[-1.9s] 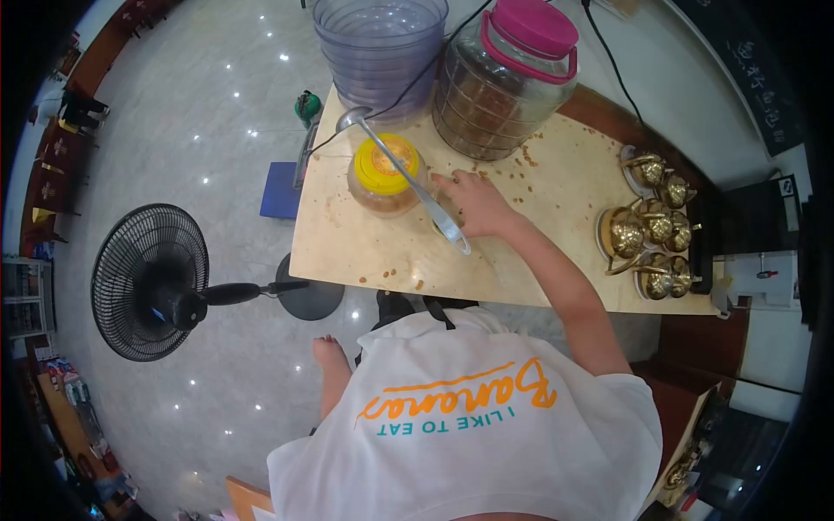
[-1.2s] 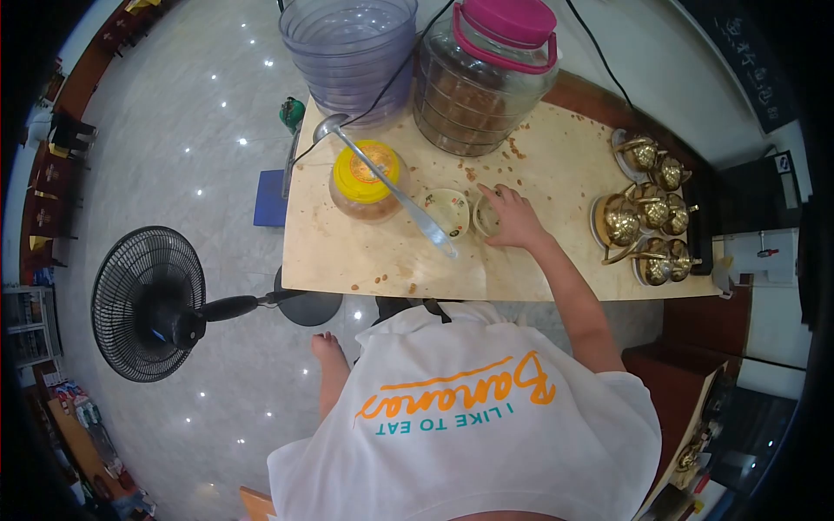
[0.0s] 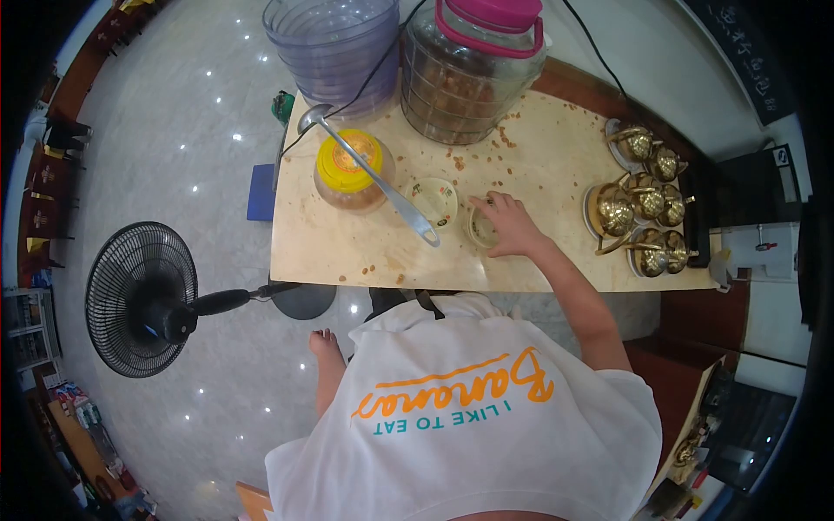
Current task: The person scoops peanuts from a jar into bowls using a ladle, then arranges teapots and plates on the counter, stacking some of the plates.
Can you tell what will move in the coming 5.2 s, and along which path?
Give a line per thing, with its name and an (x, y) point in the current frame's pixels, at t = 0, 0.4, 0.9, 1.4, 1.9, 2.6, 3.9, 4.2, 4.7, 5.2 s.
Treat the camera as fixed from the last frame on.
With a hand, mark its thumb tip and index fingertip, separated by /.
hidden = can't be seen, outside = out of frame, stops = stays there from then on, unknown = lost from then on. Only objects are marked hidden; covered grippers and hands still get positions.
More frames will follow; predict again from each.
small floral dish: (485, 225) (470, 210) stops
small floral dish: hidden hidden (521, 201) (515, 214) (521, 218) stops
small floral dish: hidden hidden hidden hidden (459, 242) (418, 262) (425, 254) stops
small floral dish: hidden hidden hidden hidden hidden hidden hidden hidden (425, 198) (472, 204)
right hand: (494, 251)/(474, 197) (477, 237)/(457, 179) (518, 228)/(516, 167) (517, 241)/(512, 185) (467, 266)/(445, 214) (428, 283)/(394, 247) (483, 242)/(472, 179) (466, 234)/(450, 173) (438, 229)/(410, 172) (478, 231)/(468, 165)

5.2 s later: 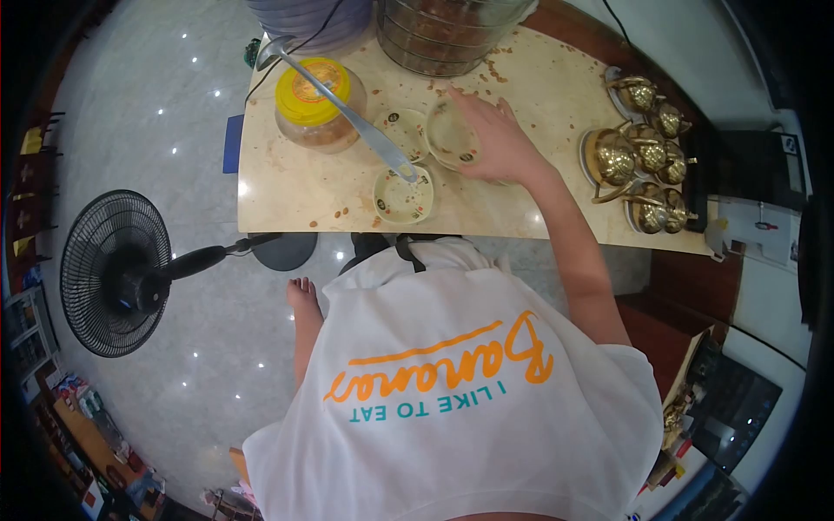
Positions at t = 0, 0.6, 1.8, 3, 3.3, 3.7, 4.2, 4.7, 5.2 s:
metal ladle: (338, 104) (338, 104) (342, 94) (433, 116) (438, 112) (422, 105) (403, 100) (427, 85) (379, 137)
yellow jar lid: (313, 90) (313, 90) (318, 90) (313, 84) (316, 63) (312, 81) (292, 87) (274, 169) (270, 169)
small floral dish: (455, 134) (459, 201) (453, 204) stops
left hand: (289, 279)/(296, 277) (287, 274)/(293, 273) (326, 124)/(294, 69) (320, 115)/(271, 76) (320, 105)/(293, 88) (319, 109)/(304, 72) (281, 107)/(254, 87) (288, 183)/(247, 165) (321, 148)/(269, 86)
right hand: (462, 166)/(451, 91) (469, 231)/(456, 175) (363, 152)/(338, 147) (426, 193)/(418, 180) (442, 188)/(431, 177) (428, 172)/(418, 158) (411, 165)/(394, 147) (434, 148)/(422, 130) (397, 208)/(399, 180)

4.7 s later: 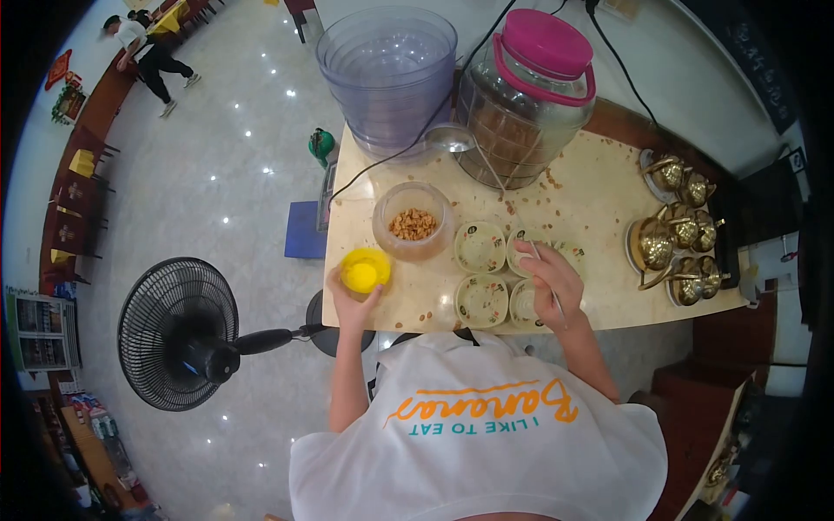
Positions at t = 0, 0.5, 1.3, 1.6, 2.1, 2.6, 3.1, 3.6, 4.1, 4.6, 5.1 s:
metal ladle: (511, 208) (477, 259) (467, 255) (456, 251) (463, 255) (461, 240) (504, 223) (506, 224) (551, 238) (539, 273) (517, 290)
clear plastic peanut jar: (413, 221) (415, 222) (431, 225) (408, 215) (427, 222) (435, 225) (439, 210) (428, 204) (413, 196) (406, 193) (412, 199)
left hand: (379, 287)/(338, 265) (423, 263)/(374, 199) (450, 258)/(429, 202) (441, 248)/(405, 204) (443, 256)/(424, 204) (451, 263)/(455, 213) (453, 249)/(438, 193) (439, 247)/(409, 191) (428, 231)/(388, 179) (420, 224)/(376, 176) (427, 234)/(387, 183)
right hand: (531, 274)/(525, 261) (515, 328)/(516, 307) (495, 305)/(481, 296) (488, 304)/(477, 296) (492, 298)/(485, 291) (466, 255)/(473, 260) (556, 198)/(547, 226) (568, 195)/(562, 222) (621, 226)/(616, 251) (578, 275)/(570, 289) (529, 325)/(524, 321)

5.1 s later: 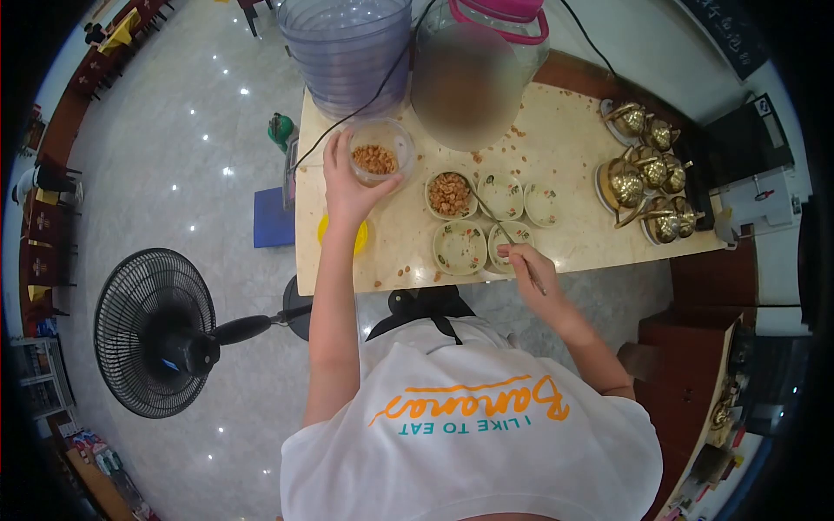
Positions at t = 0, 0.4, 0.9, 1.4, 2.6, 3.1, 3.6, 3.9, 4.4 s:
metal ladle: (495, 223) (490, 234) (485, 235) (486, 233) (460, 220) (421, 225) (489, 178) (519, 186) (526, 197)
clear plastic peanut jar: (378, 152) (383, 156) (386, 159) (389, 160) (398, 182) (409, 189) (413, 181) stops
left hand: (397, 177)/(352, 129) (402, 182)/(357, 133) (405, 185)/(363, 134) (407, 189)/(364, 137) (417, 211)/(376, 168) (428, 224)/(409, 177) (430, 216)/(409, 164) (428, 211)/(401, 159) (427, 210)/(399, 155)
right hand: (513, 257)/(507, 254) (506, 288)/(502, 279) (507, 290)/(494, 276) (511, 290)/(500, 280) (515, 287)/(497, 276) (425, 268)/(424, 259) (527, 172)/(516, 182) (571, 183)/(558, 192) (581, 200)/(570, 206)

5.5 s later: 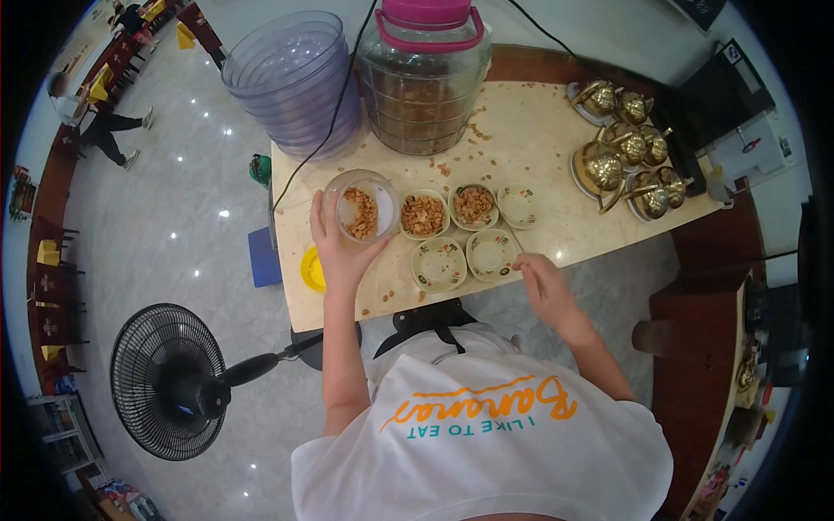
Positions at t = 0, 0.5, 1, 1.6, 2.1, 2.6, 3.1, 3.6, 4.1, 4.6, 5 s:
metal ladle: (508, 233) (499, 247) (512, 232) (511, 227) (405, 260) (425, 245) (478, 251) (522, 265) (491, 284) (482, 298) (511, 270)
clear plastic peanut jar: (361, 207) (358, 210) (353, 218) (333, 209) (369, 221) (363, 245) (370, 250) (371, 253) (366, 259) (368, 267) (372, 267)
left hand: (384, 235)/(335, 191) (382, 237)/(325, 195) (374, 239)/(319, 204) (371, 233)/(317, 203) (399, 251)/(353, 212) (397, 270)/(349, 232) (397, 277)/(341, 234) (397, 278)/(340, 237) (391, 284)/(330, 247) (391, 294)/(328, 256) (399, 296)/(341, 252)
right hand: (523, 271)/(520, 263) (518, 309)/(505, 296) (523, 303)/(515, 291) (541, 309)/(533, 310) (431, 314)/(430, 302) (478, 210)/(469, 245) (591, 219)/(554, 257) (614, 257)/(585, 281) (517, 320)/(515, 321) (509, 355)/(501, 326) (540, 339)/(527, 336)

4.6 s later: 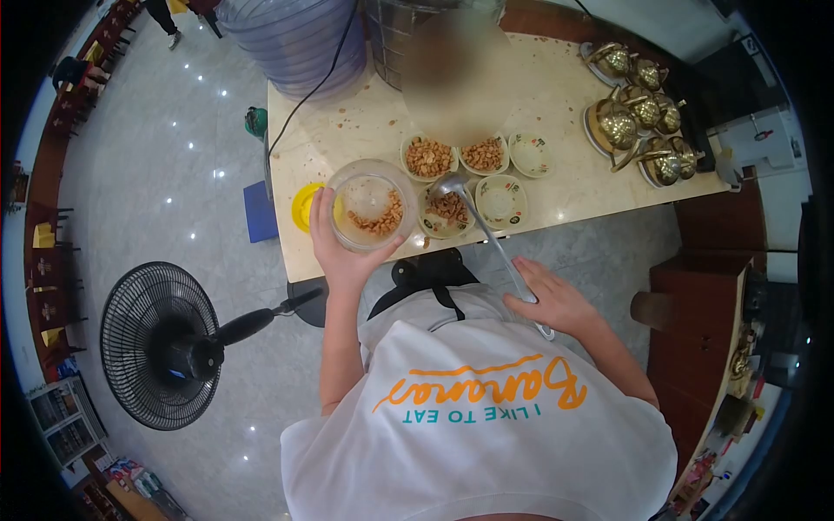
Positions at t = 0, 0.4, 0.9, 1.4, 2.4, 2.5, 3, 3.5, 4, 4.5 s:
metal ladle: (494, 244) (531, 210) (432, 232) (423, 229) (453, 249) (485, 246) (609, 203) (611, 170) (586, 153) (603, 145)
clear plastic peanut jar: (371, 204) (377, 204) (377, 200) (384, 199) (382, 202) (386, 203) (428, 157) (501, 157) (516, 150) (510, 147)
left hand: (396, 235)/(328, 192) (405, 238)/(343, 187) (402, 245)/(341, 182) (325, 198)/(330, 188) (306, 196)/(339, 174) (307, 194)/(339, 172) (364, 159)/(372, 142) (466, 154)/(455, 136) (505, 143)/(475, 142) (499, 135)/(469, 137)
right hand: (522, 308)/(515, 275) (560, 288)/(548, 284) (482, 288)/(449, 274) (456, 278)/(427, 268) (487, 319)/(472, 302) (512, 314)/(501, 294) (672, 233)/(652, 232) (644, 172)/(630, 174) (613, 144)/(602, 149) (629, 139)/(620, 143)

